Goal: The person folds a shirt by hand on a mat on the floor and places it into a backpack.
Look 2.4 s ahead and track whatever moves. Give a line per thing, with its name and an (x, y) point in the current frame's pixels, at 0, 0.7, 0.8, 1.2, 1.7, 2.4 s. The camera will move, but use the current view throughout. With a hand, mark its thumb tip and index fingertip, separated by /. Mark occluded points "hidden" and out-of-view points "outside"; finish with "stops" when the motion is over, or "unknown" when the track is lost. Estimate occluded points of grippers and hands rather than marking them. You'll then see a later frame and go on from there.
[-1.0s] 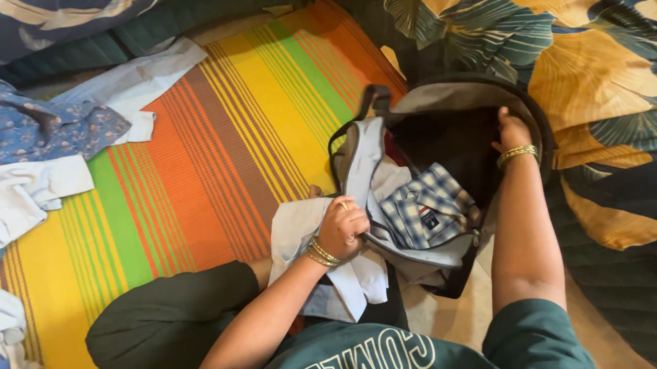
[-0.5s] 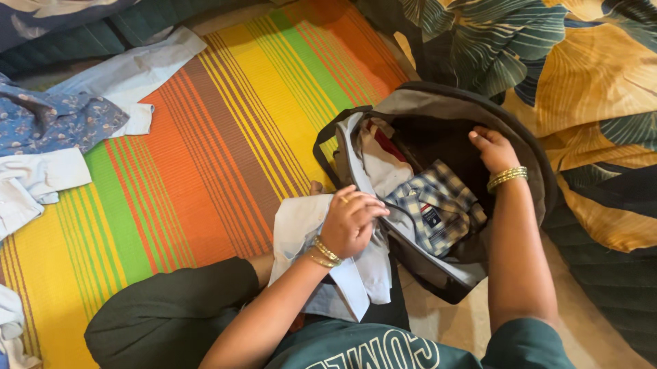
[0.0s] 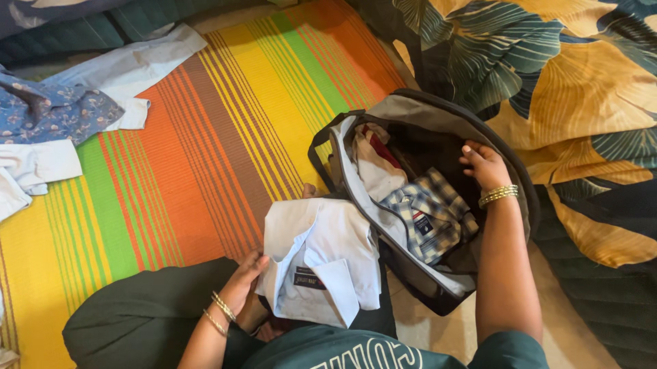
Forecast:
folded light blue collared shirt: (321, 260) (317, 275) (324, 273) (320, 274) (322, 277) (447, 225)
black and gray backpack: (427, 197) (426, 200) (428, 202) (432, 201) (432, 206) (407, 198)
left hand: (264, 258)/(274, 251) (284, 270)/(292, 251) (293, 269)/(295, 254) (292, 273)/(277, 260) (296, 283)/(284, 267) (406, 207)/(400, 193)
right hand: (466, 148)/(466, 145) (481, 161)/(475, 155) (483, 161)/(477, 154) (495, 152)/(489, 147) (506, 157)/(498, 149) (502, 177)/(469, 170)

